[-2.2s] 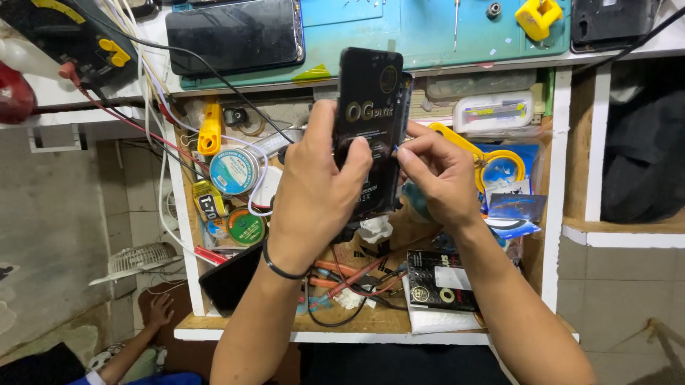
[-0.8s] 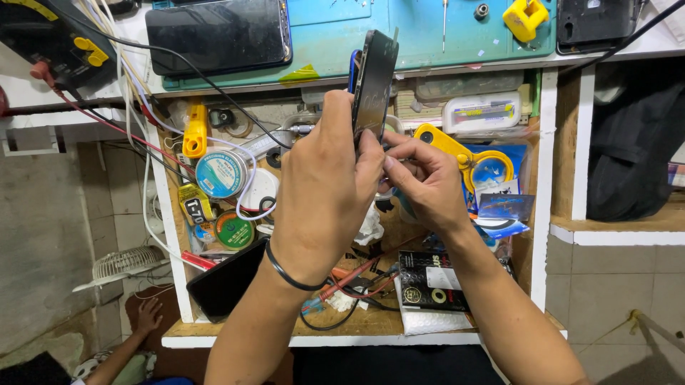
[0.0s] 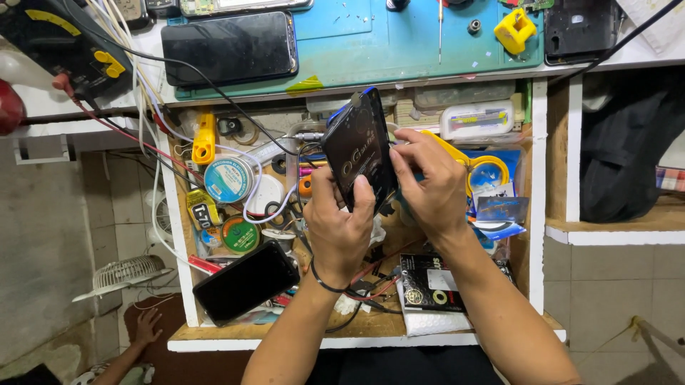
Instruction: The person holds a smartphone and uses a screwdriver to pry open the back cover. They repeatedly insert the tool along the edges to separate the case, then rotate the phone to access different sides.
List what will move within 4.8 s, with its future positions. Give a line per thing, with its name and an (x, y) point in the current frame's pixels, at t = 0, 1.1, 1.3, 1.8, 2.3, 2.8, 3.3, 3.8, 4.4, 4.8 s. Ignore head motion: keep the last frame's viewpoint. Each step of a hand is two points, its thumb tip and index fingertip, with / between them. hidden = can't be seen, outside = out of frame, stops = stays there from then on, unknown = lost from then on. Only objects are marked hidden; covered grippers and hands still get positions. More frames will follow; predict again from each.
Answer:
left hand: (355, 180)/(351, 179) (361, 182)/(353, 183) (358, 181)/(354, 180) (351, 171)/(344, 167) (352, 167)/(347, 162) (361, 166)/(356, 158) (362, 166)/(356, 155) (360, 167)/(355, 157) (350, 167)/(344, 159) (354, 168)/(346, 154)
right hand: (394, 149)/(393, 152) (392, 145)/(388, 141) (394, 146)/(387, 145) (396, 141)/(390, 146) (380, 136)/(380, 144) (381, 136)/(385, 144) (383, 139)/(390, 146) (384, 137)/(383, 142) (389, 142)/(390, 144) (386, 150)/(384, 154)

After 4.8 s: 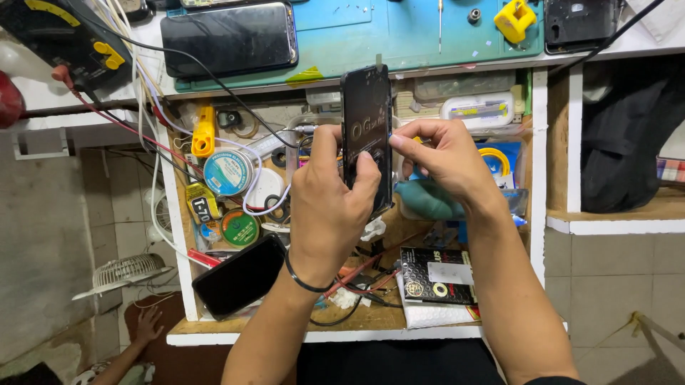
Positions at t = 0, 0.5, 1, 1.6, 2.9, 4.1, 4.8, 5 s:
left hand: (364, 156)/(355, 142) (367, 158)/(362, 141) (370, 158)/(364, 141) (369, 158)/(365, 139) (368, 160)/(364, 145) (363, 157)/(360, 143) (375, 161)/(375, 149) (373, 161)/(370, 145)

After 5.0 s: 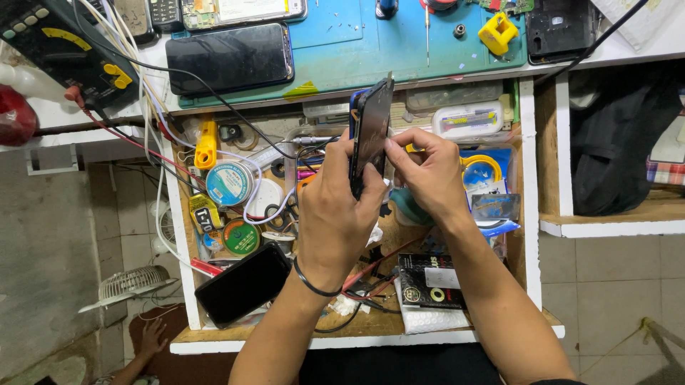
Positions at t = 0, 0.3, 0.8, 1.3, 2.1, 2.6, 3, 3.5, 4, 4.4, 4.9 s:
blue smartphone with black OG Plus screen: (370, 142) (367, 142) (370, 143) (365, 145) (359, 146) (356, 147) (362, 146) (364, 146) (376, 132) (376, 127) (396, 127)
left hand: (364, 167)/(361, 151) (360, 167)/(358, 151) (366, 167)/(362, 155) (359, 161)/(353, 148) (352, 159)/(344, 147) (348, 160)/(341, 149) (355, 163)/(349, 155) (357, 160)/(350, 149) (369, 144)/(355, 134) (364, 129)/(349, 122) (385, 139)/(377, 122)
right hand: (389, 145)/(383, 147) (389, 142)/(383, 148) (391, 143)/(387, 153) (394, 141)/(389, 152) (391, 141)/(384, 148) (392, 139)/(389, 149) (386, 140)/(387, 139) (390, 142)/(385, 137) (397, 143)/(396, 146) (407, 144)/(407, 148) (412, 149)/(412, 148)

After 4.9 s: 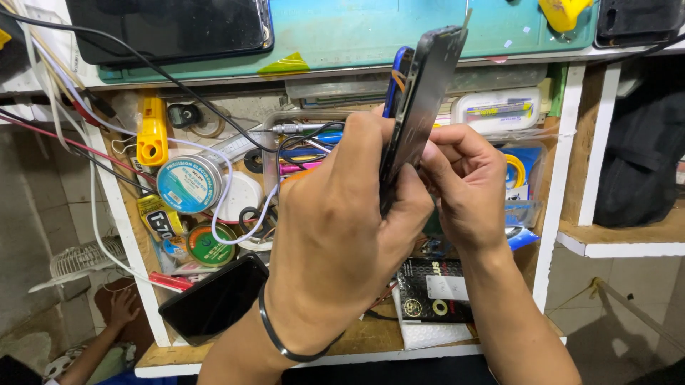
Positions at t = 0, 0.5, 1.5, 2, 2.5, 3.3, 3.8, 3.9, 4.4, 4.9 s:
blue smartphone with black OG Plus screen: (412, 126) (395, 126) (399, 118) (397, 123) (404, 125) (393, 129) (396, 129) (394, 129) (398, 129) (370, 158)
left hand: (408, 160)/(398, 135) (387, 155)/(369, 136) (384, 150)/(368, 135) (388, 155)/(368, 146) (396, 169)/(383, 151) (388, 177)/(374, 152) (389, 182)/(376, 159) (388, 180)/(373, 154) (391, 184)/(381, 153) (358, 172)/(346, 162)
right hand: (425, 148)/(423, 143) (425, 146)/(426, 145) (424, 139)/(427, 137) (436, 135)/(425, 145) (415, 145)/(415, 139) (411, 146)/(410, 141) (404, 142)/(406, 142) (410, 144)/(402, 139) (404, 146)/(407, 139) (450, 133)/(408, 114)

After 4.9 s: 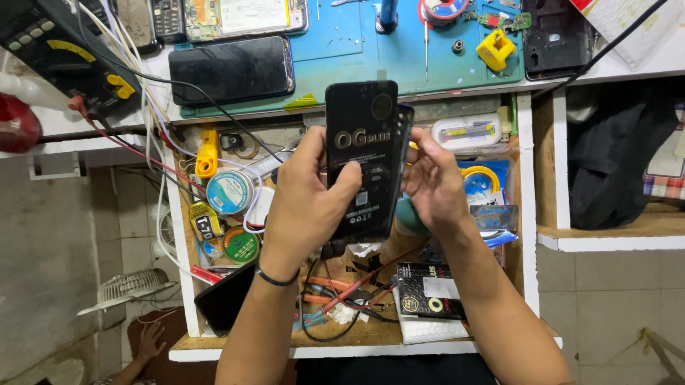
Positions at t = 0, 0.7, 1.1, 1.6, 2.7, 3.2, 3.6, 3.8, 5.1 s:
blue smartphone with black OG Plus screen: (364, 160) (378, 171) (383, 173) (379, 174) (365, 190) (364, 195) (351, 208) (351, 210) (373, 177)
left hand: (352, 164)/(344, 159) (362, 153)/(347, 165) (376, 157)/(357, 169) (378, 158)/(363, 164) (361, 173)/(335, 131) (363, 176)/(332, 134) (373, 171)/(369, 128) (381, 166)/(387, 165) (387, 107)/(364, 47)
right hand: (426, 143)/(395, 132) (420, 151)/(375, 137) (423, 151)/(377, 135) (419, 150)/(372, 136) (369, 180)/(352, 158) (367, 182)/(350, 162) (354, 198)/(340, 181) (351, 199)/(337, 183) (370, 196)/(343, 171)

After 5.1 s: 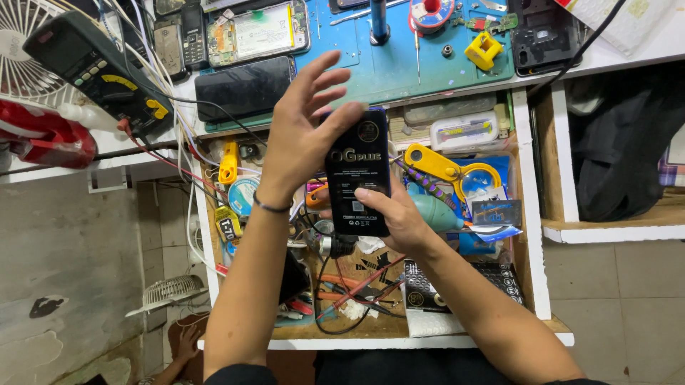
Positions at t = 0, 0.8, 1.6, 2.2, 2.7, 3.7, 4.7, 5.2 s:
blue smartphone with black OG Plus screen: (359, 173) (375, 167) (366, 166) (368, 163) (372, 161) (369, 164) stops
left hand: (359, 106)/(338, 56) (343, 159)/(316, 120) (333, 128)/(331, 106) (335, 125)/(340, 109) (346, 121)/(336, 89) (353, 135)/(357, 108) (353, 110)/(355, 107) (344, 119)/(342, 87)
right hand: (354, 190)/(332, 170) (386, 169)/(364, 154) (398, 147)/(339, 158) (401, 148)/(343, 161) (406, 145)/(350, 154) (403, 154)/(355, 157) (396, 156)/(343, 166) (399, 154)/(348, 161)

